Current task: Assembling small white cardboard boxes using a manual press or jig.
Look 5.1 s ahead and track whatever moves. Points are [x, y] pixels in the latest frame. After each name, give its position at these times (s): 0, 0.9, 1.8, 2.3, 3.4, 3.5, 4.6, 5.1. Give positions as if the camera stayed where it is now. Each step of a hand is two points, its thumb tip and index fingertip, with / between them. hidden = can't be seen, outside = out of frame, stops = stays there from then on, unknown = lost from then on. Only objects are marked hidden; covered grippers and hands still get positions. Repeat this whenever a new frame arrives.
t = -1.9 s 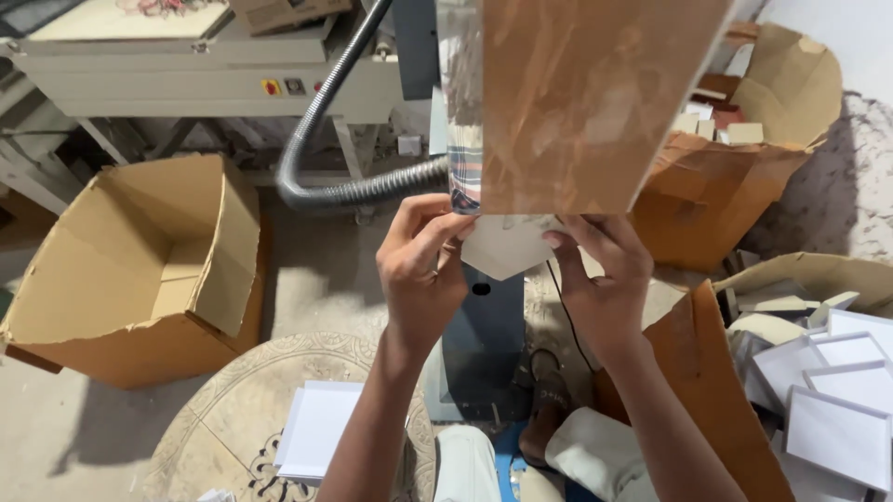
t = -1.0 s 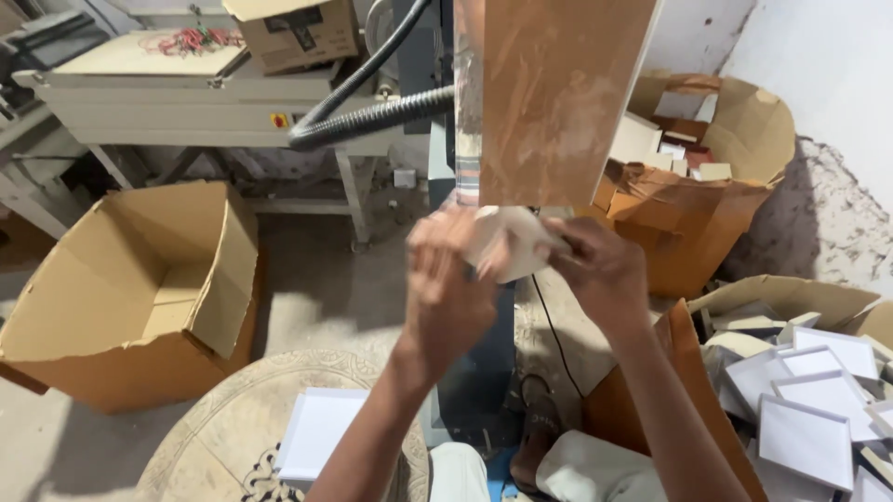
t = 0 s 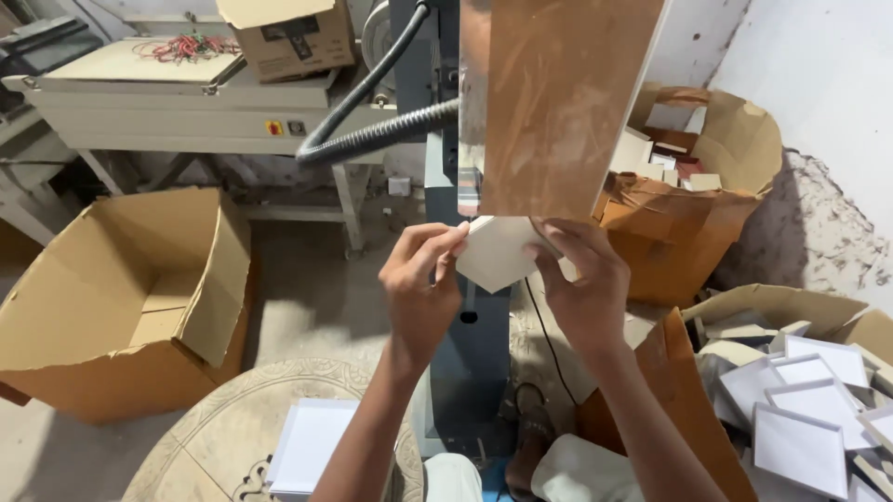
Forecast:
small white cardboard box: [497, 251] [530, 393] [547, 481] [861, 437] stops
small white cardboard box: [311, 443] [311, 443] [311, 443] [321, 435] [497, 251] [495, 251] [510, 250] [494, 247]
left hand: [453, 238]/[462, 219] outside/[454, 332] outside/[481, 421] [355, 450]/[348, 454] [457, 234]/[468, 217] [457, 237]/[469, 216] [470, 255]/[484, 244] [454, 237]/[466, 216]
right hand: [534, 244]/[544, 219] [543, 490]/[540, 477] outside/[640, 449] unknown

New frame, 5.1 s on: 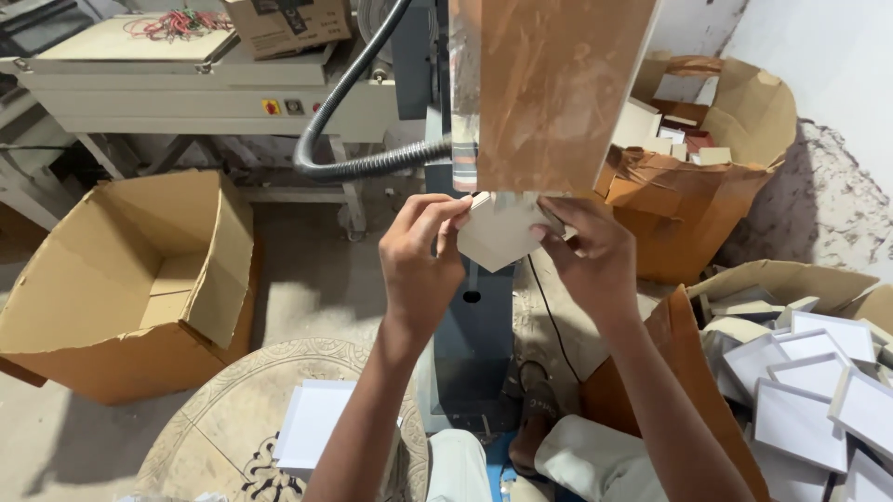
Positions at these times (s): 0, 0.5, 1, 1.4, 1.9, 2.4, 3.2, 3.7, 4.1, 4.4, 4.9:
small white cardboard box: [500, 229] [501, 229] [516, 250] [531, 361] [552, 428] [572, 457] [556, 462] [548, 487] outside [558, 501] [551, 480]
left hand: [458, 219]/[470, 197] [444, 228]/[461, 206] [474, 267]/[450, 213] [496, 438]/[462, 286] outside/[473, 351] outside/[501, 384] outside/[477, 381] outside/[480, 418] outside/[476, 422] outside/[484, 428] outside/[485, 413]
right hand: [535, 232]/[540, 200] [546, 230]/[544, 206] [559, 279]/[555, 249] [557, 413]/[552, 406] outside/[627, 348] outside/[638, 380] outside/[616, 380] outside/[601, 414] outside/[603, 438] outside/[605, 440] outside/[602, 427]

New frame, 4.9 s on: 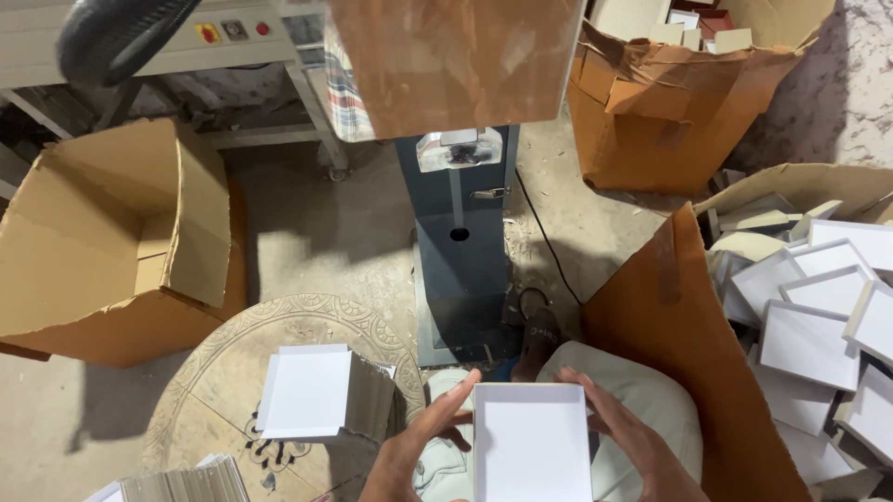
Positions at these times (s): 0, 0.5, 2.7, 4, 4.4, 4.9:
small white cardboard box: [530, 443] [524, 425] [868, 354] stops
small white cardboard box: [304, 392] [304, 392] [416, 382] [464, 167] [461, 158] [456, 171]
left hand: [476, 491]/[453, 382] [471, 425]/[465, 361] [342, 427]/[342, 415] [385, 179]/[384, 133] [385, 172]/[381, 144] [383, 175]/[384, 143]
right hand: [609, 497]/[589, 376] [601, 438]/[575, 359] outside [499, 158]/[506, 127] [507, 160]/[517, 121] [495, 168]/[495, 131]

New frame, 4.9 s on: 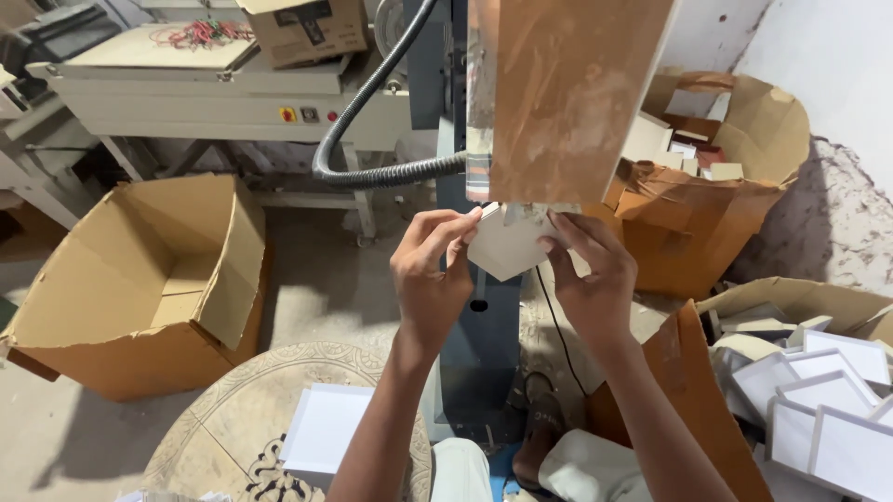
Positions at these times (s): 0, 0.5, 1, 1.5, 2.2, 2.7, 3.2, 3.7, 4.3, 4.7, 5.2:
small white cardboard box: [508, 240] [507, 236] [508, 236] [512, 242] [516, 238] [525, 295] [523, 348] [525, 369] [591, 458] [874, 459] hidden
small white cardboard box: [325, 430] [325, 430] [325, 430] [325, 430] [325, 430] [325, 430] [325, 430] [325, 430] [325, 430] [323, 432] [515, 311]
left hand: [463, 232]/[475, 208] [468, 225]/[475, 202] [469, 229]/[475, 207] [470, 229]/[480, 205] [469, 234]/[478, 208] [474, 303]/[474, 284] [485, 355]/[473, 318] [480, 379]/[481, 362] [484, 493]/[487, 487] [362, 434]/[356, 437] [469, 307]/[471, 289]
right hand: [546, 239]/[551, 211] [546, 231]/[558, 201] [542, 238]/[547, 210] [552, 242]/[550, 210] [570, 257]/[573, 241] [595, 324]/[602, 323] [594, 390]/[624, 369] [574, 411]/[583, 362] outside/[663, 461] unknown

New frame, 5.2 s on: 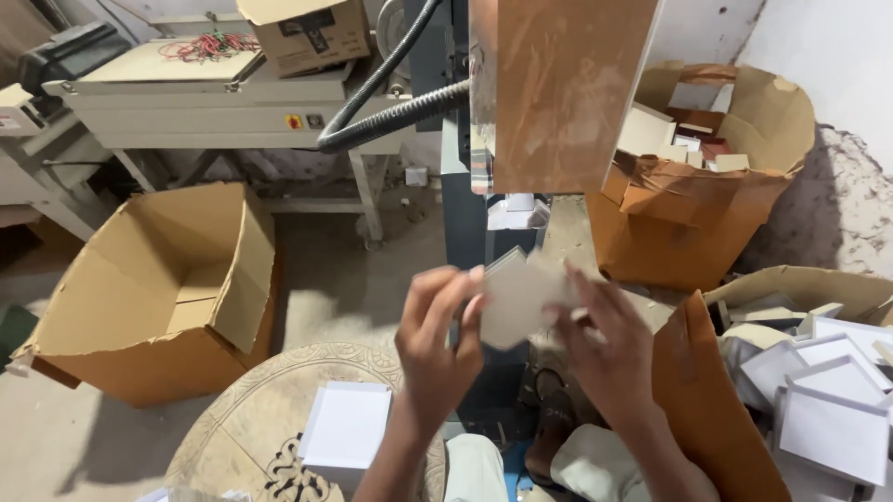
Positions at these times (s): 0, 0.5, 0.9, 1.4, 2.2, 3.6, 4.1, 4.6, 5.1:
small white cardboard box: [519, 298] [506, 229] [504, 228] [511, 232] [515, 236] [516, 233] [549, 415] [568, 490] [563, 496]
left hand: [474, 294]/[475, 276] [473, 215]/[476, 204] [479, 214]/[485, 202] [475, 215]/[480, 204] [476, 220]/[481, 202] [487, 237]/[473, 204] outside/[479, 360] outside/[503, 447] outside/[507, 432]
right hand: [549, 317]/[557, 271] [551, 232]/[552, 216] [551, 232]/[558, 215] [548, 229]/[555, 216] [554, 236]/[558, 213] [557, 250]/[563, 225] outside/[592, 448] outside/[680, 442] outside/[651, 439]

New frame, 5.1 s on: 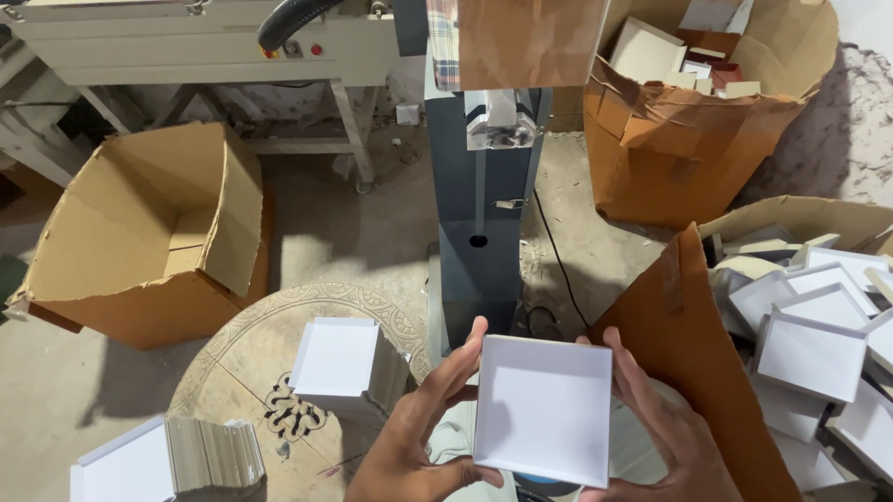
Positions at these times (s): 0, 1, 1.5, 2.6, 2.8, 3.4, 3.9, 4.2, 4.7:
small white cardboard box: [543, 410] [867, 326] hidden hidden hidden hidden hidden hidden hidden
small white cardboard box: [333, 357] [329, 357] [491, 328] [501, 159] [498, 161] [513, 151] [495, 157] [511, 151] [493, 159]
left hand: [504, 479]/[482, 341] [365, 354]/[356, 351] [442, 310]/[438, 304] [476, 141]/[481, 131] [450, 140]/[461, 118] [469, 147]/[481, 138] [452, 135]/[455, 117] [469, 143]/[483, 123] [448, 145]/[453, 119]
right hand: [588, 483]/[622, 345] [655, 434]/[672, 401] [521, 327]/[519, 274] [536, 163]/[538, 134] [533, 148]/[542, 121] [535, 162]/[537, 134] [530, 147]/[535, 117] [526, 162]/[533, 127] [524, 151]/[531, 119]

